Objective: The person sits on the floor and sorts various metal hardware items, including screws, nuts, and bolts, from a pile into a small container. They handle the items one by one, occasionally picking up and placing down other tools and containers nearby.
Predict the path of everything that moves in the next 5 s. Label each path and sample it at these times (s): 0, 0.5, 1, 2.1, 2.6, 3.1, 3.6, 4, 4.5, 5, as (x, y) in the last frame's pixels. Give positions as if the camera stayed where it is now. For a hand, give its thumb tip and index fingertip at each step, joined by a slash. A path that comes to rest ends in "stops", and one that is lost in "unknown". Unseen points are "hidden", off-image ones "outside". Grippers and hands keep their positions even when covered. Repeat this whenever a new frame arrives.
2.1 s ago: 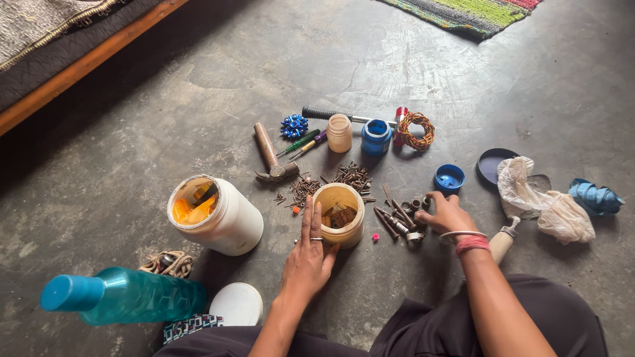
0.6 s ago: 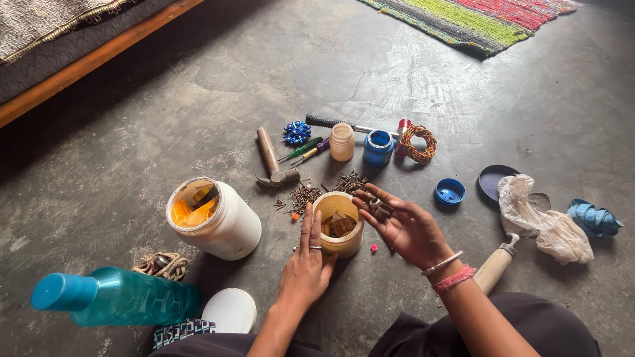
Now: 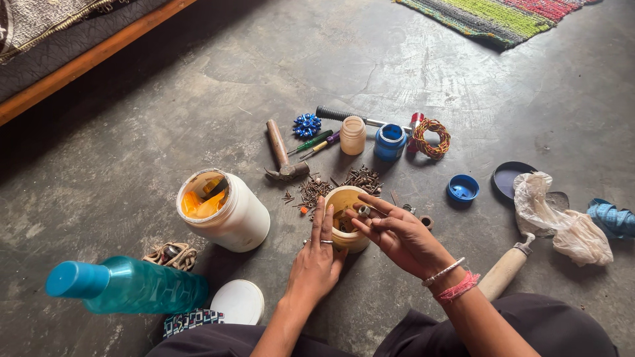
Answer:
yellowish open plastic jar: (346, 218) (346, 218) (346, 218) (349, 243) (310, 246) stops
small metal sleeve nut: (363, 211) (374, 225) (367, 222) hidden hidden hidden hidden hidden hidden hidden
small pink cap: (384, 247) (384, 247) (384, 247) (384, 247) (384, 247) (384, 247) (384, 247) (382, 260) (313, 228) (309, 239)
left hand: (346, 253)/(326, 205) (345, 254)/(327, 206) (345, 253)/(326, 205) (313, 242)/(311, 222) (259, 261)/(259, 239) (264, 255)/(266, 237) (284, 249)/(282, 230) (293, 242)/(288, 222) stops
right hand: (374, 221)/(357, 197) (377, 214)/(359, 196) (380, 207)/(359, 194) (346, 244)/(371, 203) (360, 229)/(369, 214) (410, 259)/(412, 226) (393, 259)/(392, 236) (378, 267)/(380, 260) (307, 238)/(307, 225) (306, 241)/(304, 226)

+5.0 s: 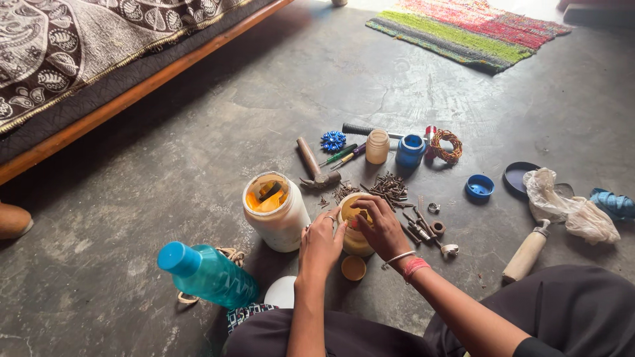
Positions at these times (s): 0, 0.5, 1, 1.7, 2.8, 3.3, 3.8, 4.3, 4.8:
rusty short pipe fitting: (438, 228) (438, 228) (438, 228) (434, 233) hidden (358, 204) (351, 207) (350, 203) (350, 199)
right hand: (357, 219)/(356, 205) (389, 204)/(395, 182) (422, 237)/(434, 212) (421, 242)/(431, 226) (423, 194)/(416, 199) (354, 208)/(361, 203) (347, 210)/(359, 206) (345, 211)/(356, 203) (343, 213)/(352, 194)

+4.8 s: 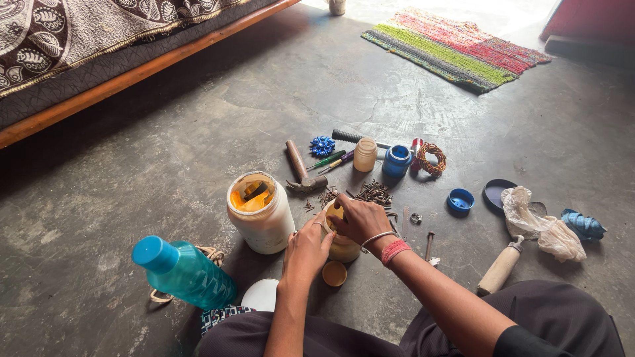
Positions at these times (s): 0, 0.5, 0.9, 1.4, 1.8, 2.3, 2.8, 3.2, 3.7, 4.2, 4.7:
rusty short pipe fitting: (337, 204) (340, 203) (341, 205) (348, 222) (348, 222) (348, 222) (348, 222) (348, 222) (348, 222) hidden hidden
long rusty bolt: (429, 246) (429, 246) (429, 246) (429, 246) (429, 246) (429, 246) (428, 223) (430, 222) (433, 215) (352, 209) (343, 219)
left hand: (334, 234)/(322, 209) (334, 234)/(322, 210) (333, 235)/(322, 210) (336, 234)/(324, 209) (342, 233)/(322, 206) (347, 244)/(321, 209) stops
right hand: (329, 218)/(340, 199) (334, 217)/(344, 205) (335, 214)/(344, 205) (359, 202)/(357, 192) (436, 220)/(446, 222) (421, 255)/(430, 231) (414, 238)/(414, 229) (419, 226)/(414, 226) (419, 219)/(444, 208) (349, 200)/(355, 191) (345, 216)/(347, 209)

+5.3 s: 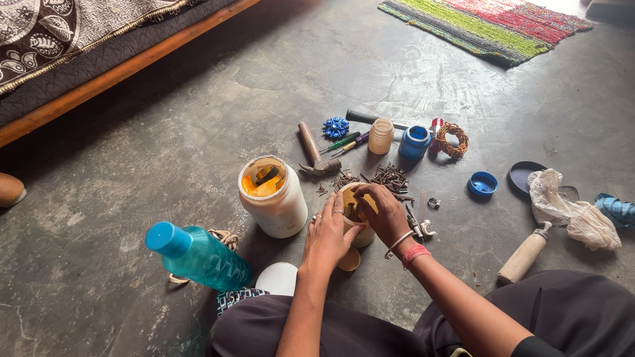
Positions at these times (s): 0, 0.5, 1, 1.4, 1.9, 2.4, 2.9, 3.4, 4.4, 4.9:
white-tipped spark plug: (415, 225) (415, 225) (415, 225) (415, 225) (415, 225) (415, 225) (415, 225) (416, 219) (381, 202) (370, 204)
right hand: (358, 201)/(359, 193) (360, 201)/(359, 194) (360, 200)/(359, 195) (404, 212)/(417, 182) (405, 234)/(421, 199) (411, 225)/(419, 204) (415, 222)/(422, 213) (417, 219)/(417, 207) (397, 209)/(401, 198) (385, 206)/(385, 197)

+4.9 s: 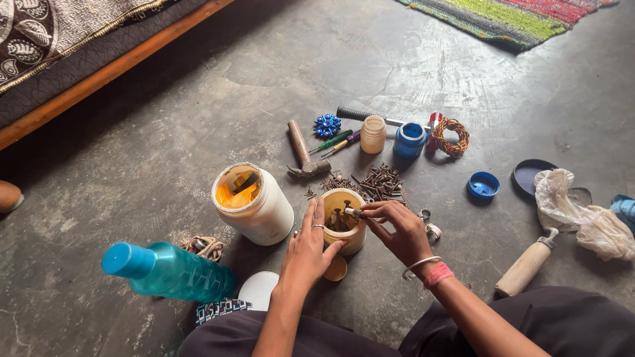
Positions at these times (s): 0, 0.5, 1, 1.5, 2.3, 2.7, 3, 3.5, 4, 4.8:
rusty metal rod: (395, 225) (395, 225) (395, 225) (395, 225) (410, 222) (408, 219) (404, 213) (410, 211) (404, 219) (353, 227)
right hand: (367, 221)/(366, 211) (369, 227)/(360, 216) (412, 220)/(402, 207) (408, 236)/(421, 202) (425, 232)/(424, 218) (424, 224)/(423, 216) (416, 216)/(415, 210) (411, 210)/(412, 196) (404, 216)/(404, 207) (369, 243)/(374, 230)

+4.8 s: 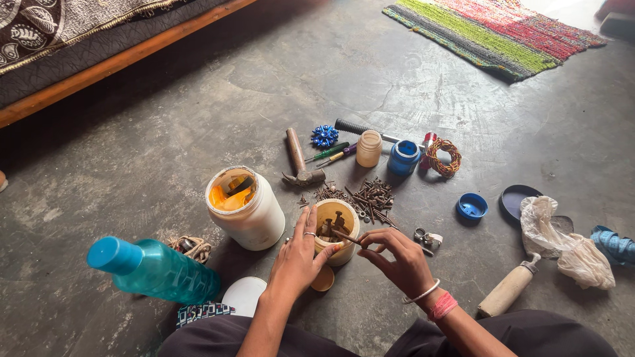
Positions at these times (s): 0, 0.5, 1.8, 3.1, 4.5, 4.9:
flat dark metal strip: (411, 243) (411, 243) (411, 243) (411, 243) (409, 232) (403, 230)
right hand: (361, 254)/(366, 242) (356, 258)/(353, 246) (354, 264)/(350, 237) (365, 253)/(353, 225) (412, 247)/(421, 230) (413, 243)/(416, 234)

